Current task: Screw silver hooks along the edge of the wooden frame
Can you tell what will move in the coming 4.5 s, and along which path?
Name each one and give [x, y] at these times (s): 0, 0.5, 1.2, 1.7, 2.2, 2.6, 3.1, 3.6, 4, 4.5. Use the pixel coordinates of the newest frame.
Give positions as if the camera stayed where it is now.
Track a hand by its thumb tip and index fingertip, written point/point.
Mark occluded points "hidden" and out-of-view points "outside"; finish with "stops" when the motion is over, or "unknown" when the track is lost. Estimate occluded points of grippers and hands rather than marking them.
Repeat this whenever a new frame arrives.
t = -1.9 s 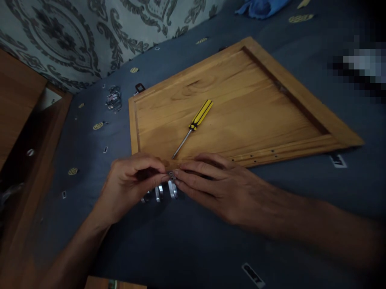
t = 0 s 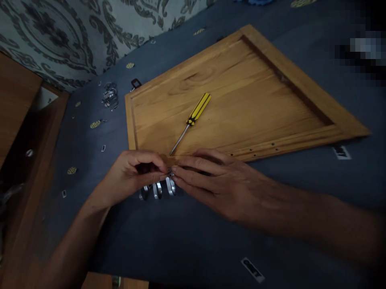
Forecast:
left hand: [173, 175]/[166, 177] [171, 176]/[165, 176] [177, 178]/[171, 180] [173, 177]/[174, 178] [170, 175]/[168, 176] [170, 175]/[165, 177] [171, 175]/[163, 175] [171, 172]/[164, 175] stops

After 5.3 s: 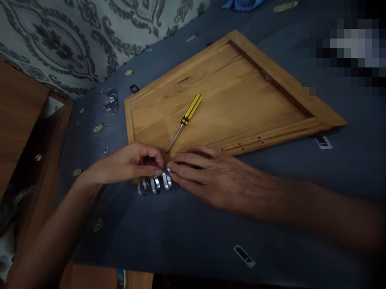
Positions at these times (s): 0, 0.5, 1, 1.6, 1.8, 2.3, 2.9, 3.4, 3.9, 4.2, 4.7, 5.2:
left hand: [165, 174]/[160, 173] [166, 173]/[161, 174] [166, 174]/[160, 174] [166, 175]/[159, 174] [164, 174]/[159, 173] [163, 173]/[160, 173] [160, 168]/[158, 167] [167, 171]/[165, 180] [162, 169]/[160, 178] [160, 167]/[160, 173] [162, 168]/[164, 167] [161, 169]/[160, 169]

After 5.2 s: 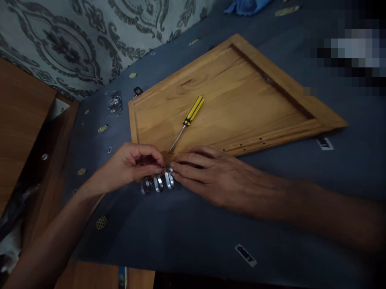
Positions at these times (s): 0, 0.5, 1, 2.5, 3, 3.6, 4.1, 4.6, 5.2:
left hand: [164, 169]/[163, 169] [166, 171]/[166, 172] [167, 172]/[168, 174] [179, 188]/[171, 169] [180, 188]/[170, 167] [181, 190]/[169, 171] [181, 190]/[167, 174] [179, 188]/[170, 169] [178, 188]/[170, 169]
right hand: [185, 182]/[173, 179] [185, 180]/[174, 179] [186, 182]/[173, 178] [183, 182]/[170, 179] [188, 179]/[172, 178] [184, 172]/[169, 169] [182, 174]/[165, 171] [169, 169]/[170, 172] [168, 165]/[171, 168]

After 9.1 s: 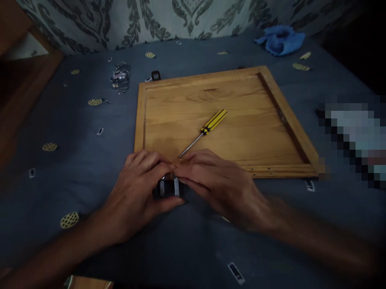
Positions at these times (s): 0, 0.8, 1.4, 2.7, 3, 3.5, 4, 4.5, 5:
right hand: [182, 179]/[172, 181] [178, 178]/[170, 176] [179, 181]/[175, 184] [187, 173]/[183, 182] [188, 171]/[186, 180] [183, 173]/[183, 181] [180, 172]/[182, 181] [176, 168]/[183, 178] [216, 131]/[214, 116]

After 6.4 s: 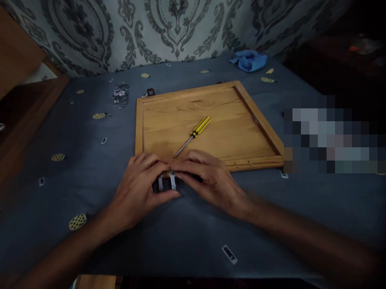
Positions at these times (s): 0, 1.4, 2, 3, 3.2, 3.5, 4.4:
right hand: [175, 172]/[166, 170] [177, 172]/[169, 170] [174, 175]/[169, 177] [176, 173]/[170, 174] [175, 174]/[170, 175] [174, 173]/[171, 176] [174, 174]/[168, 172]

